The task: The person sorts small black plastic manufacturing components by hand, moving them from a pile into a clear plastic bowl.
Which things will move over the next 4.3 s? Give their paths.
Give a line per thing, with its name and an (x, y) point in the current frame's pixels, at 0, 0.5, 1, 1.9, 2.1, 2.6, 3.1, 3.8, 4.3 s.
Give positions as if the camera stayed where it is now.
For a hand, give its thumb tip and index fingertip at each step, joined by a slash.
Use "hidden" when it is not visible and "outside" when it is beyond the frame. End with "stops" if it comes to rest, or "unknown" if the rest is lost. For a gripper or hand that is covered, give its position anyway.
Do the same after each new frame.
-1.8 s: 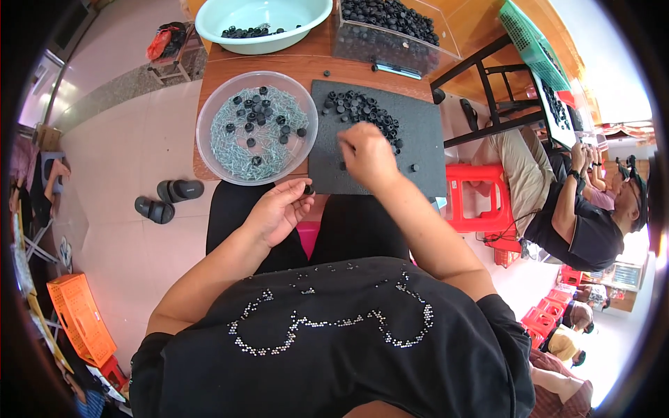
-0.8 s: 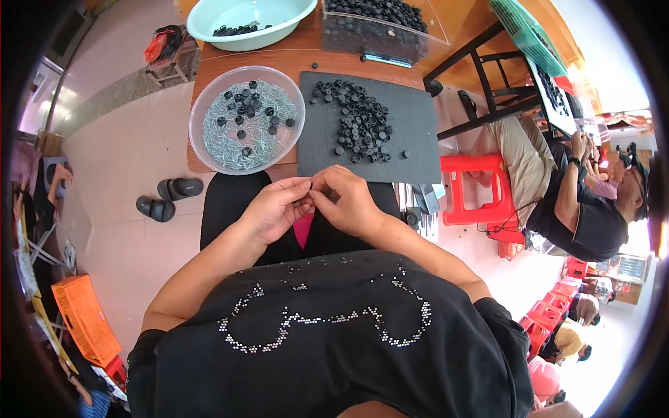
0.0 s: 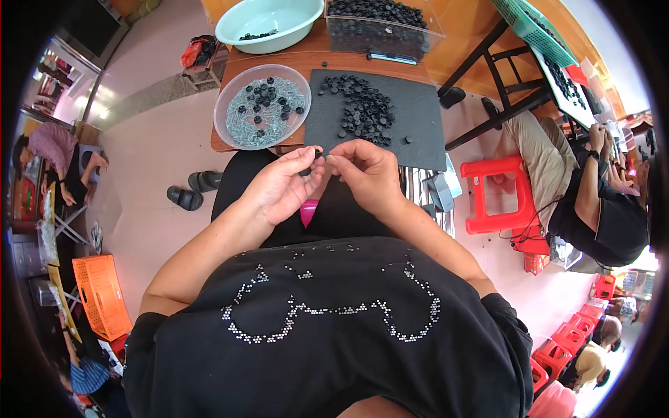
small black plastic wheel: (318, 154) (326, 162) (326, 164) (320, 155) (324, 157) (299, 167) (301, 160) (304, 150) (316, 155)
left hand: (312, 149)/(321, 149) (320, 158)/(326, 156) (316, 163)/(327, 159) (311, 152)/(326, 148) (317, 153)/(331, 150) (313, 168)/(322, 155) (319, 153)/(326, 148) (297, 136)/(311, 141) (306, 143)/(325, 146)
right hand: (336, 157)/(335, 155) (336, 162)/(338, 161) (335, 160)/(336, 160) (333, 163)/(327, 148) (333, 162)/(331, 148) (338, 154)/(337, 147) (342, 150)/(338, 141) (339, 154)/(342, 144) (333, 164)/(337, 154)

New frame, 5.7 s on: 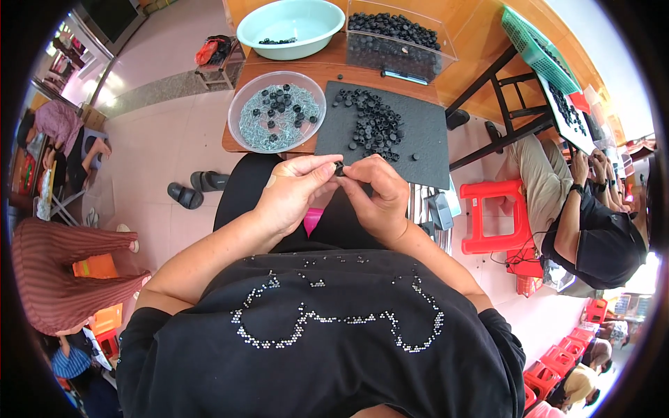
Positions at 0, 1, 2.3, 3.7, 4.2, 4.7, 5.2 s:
small black plastic wheel: (338, 167) (325, 174) (334, 150) hidden hidden hidden hidden
black wheel with metal axle: (342, 170) (328, 175) (339, 150) hidden hidden hidden hidden
left hand: (333, 163)/(343, 155) (324, 179)/(331, 165) (317, 176)/(321, 152) (319, 196)/(321, 185) stops
right hand: (346, 177)/(354, 172) (329, 177)/(331, 176) (334, 157)/(342, 143) (372, 80)/(378, 79) (357, 109)/(357, 107) (354, 100)/(357, 97) (355, 104)/(359, 102)

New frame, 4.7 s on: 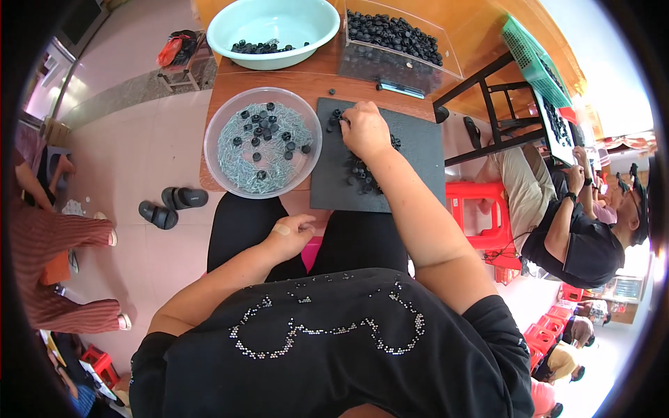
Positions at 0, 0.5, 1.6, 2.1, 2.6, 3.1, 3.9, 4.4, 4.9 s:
black wheel with metal axle: hidden hidden (394, 196) (388, 188) (356, 200) (350, 191) (387, 178) (375, 187) (369, 206)
small black plastic wheel: hidden hidden hidden hidden hidden hidden (349, 165) (356, 179) (365, 205)
left hand: (314, 227)/(315, 216) (315, 227)/(316, 218) (267, 135)/(266, 133) (343, 161)/(340, 158) (334, 153)/(336, 154) (344, 180)/(344, 183) (352, 167)/(350, 161) (351, 177)/(354, 172) (363, 200)/(366, 195)
right hand: (347, 120)/(350, 117) (347, 124)/(351, 121) (402, 198)/(400, 192) (394, 189)/(394, 184) (359, 202)/(366, 197) (358, 198)/(359, 189) (395, 175)/(393, 171) (382, 191)/(381, 189) (379, 205)/(381, 201)

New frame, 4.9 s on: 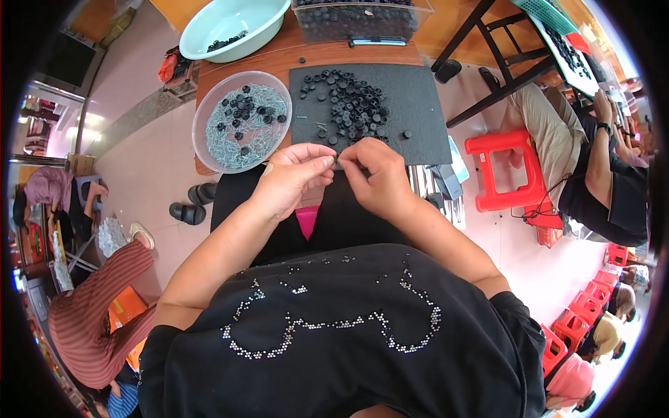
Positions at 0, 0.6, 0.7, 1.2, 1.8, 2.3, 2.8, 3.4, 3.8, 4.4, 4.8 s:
black wheel with metal axle: (338, 160) (335, 158) (334, 158) (332, 157) (328, 174) (377, 128) (372, 130) (369, 129) (349, 146) (344, 153) (343, 157)
small black plastic wheel: (333, 160) (331, 159) (330, 158) (328, 157) (325, 174) (336, 155) (329, 150) (328, 145) hidden hidden hidden
small black plastic wheel: hidden hidden hidden hidden hidden hidden hidden (326, 124) (329, 147) (337, 153) (338, 156)
left hand: (328, 154)/(335, 150) (327, 165)/(334, 160) (328, 165)/(334, 159) (324, 158)/(328, 152) (316, 165)/(328, 166) (340, 159)/(335, 148) (336, 153)/(335, 142) (334, 123)/(328, 121) (320, 142)/(330, 136) (329, 151)/(339, 141) (329, 153)/(340, 141)
right hand: (349, 157)/(350, 153) (339, 165)/(342, 164) (339, 166)/(342, 166) (340, 161)/(336, 150) (336, 177)/(335, 169) (387, 123)/(386, 119) (382, 125)/(380, 122) (375, 127)/(376, 123) (356, 148)/(358, 140) (350, 158)/(355, 150) (348, 162)/(353, 154)

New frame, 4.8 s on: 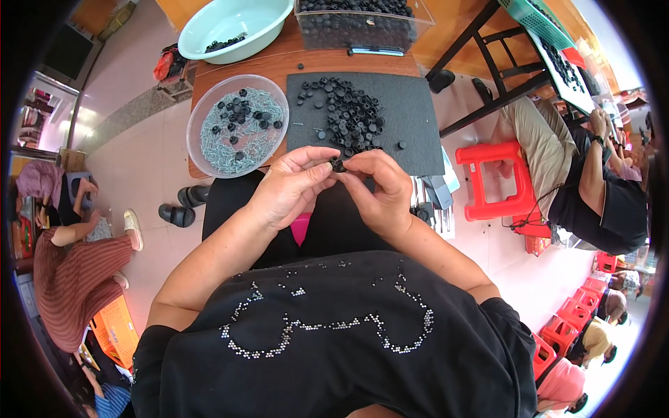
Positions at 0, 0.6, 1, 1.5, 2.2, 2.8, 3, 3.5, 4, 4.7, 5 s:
black wheel with metal axle: (342, 166) (340, 166) (340, 165) (341, 166) (336, 172) (341, 185) (343, 188) (342, 186) (341, 177) (338, 180) (330, 182)
small black plastic wheel: (337, 165) (335, 164) (335, 163) (337, 165) (332, 172) (337, 183) (340, 186) (339, 186) (337, 176) (336, 179) (326, 181)
left hand: (328, 162)/(339, 150) (327, 162)/(338, 150) (327, 161)/(338, 149) (328, 162)/(340, 151) (331, 177)/(338, 159) (332, 185)/(341, 159) (334, 187)/(344, 165) (334, 188)/(347, 166) (333, 180)/(344, 159) (332, 183)/(340, 167) (325, 188)/(331, 167)
right hand: (347, 172)/(352, 164) (347, 172)/(353, 167) (349, 172)/(352, 165) (348, 174)/(353, 167) (339, 182)/(342, 166) (342, 194)/(344, 171) (343, 198)/(346, 174) (343, 194)/(350, 179) (340, 185)/(354, 169) (339, 185)/(349, 178) (330, 186)/(339, 178)

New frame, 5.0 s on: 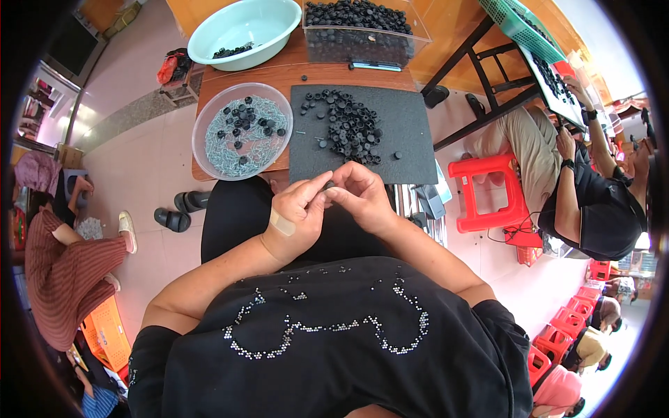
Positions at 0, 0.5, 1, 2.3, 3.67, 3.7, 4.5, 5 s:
small black plastic wheel: hidden hidden hidden hidden (331, 150) (332, 154) (346, 177) (345, 179)
thin metal axle pin: hidden hidden hidden hidden (359, 165) (357, 166) (351, 177) (350, 181)
left hand: (327, 192)/(333, 172) (318, 198)/(324, 176) (304, 189)/(302, 154) (294, 196)/(298, 184) (326, 144)/(330, 143) (329, 148)/(334, 150) (340, 168)/(345, 175) (338, 172)/(346, 178)
right hand: (332, 190)/(339, 183) (323, 193)/(332, 188) (326, 194)/(335, 180) (333, 121)/(331, 118) (364, 169)/(363, 165) (364, 168)/(363, 165) (360, 177)/(363, 176) (360, 180)/(362, 180)

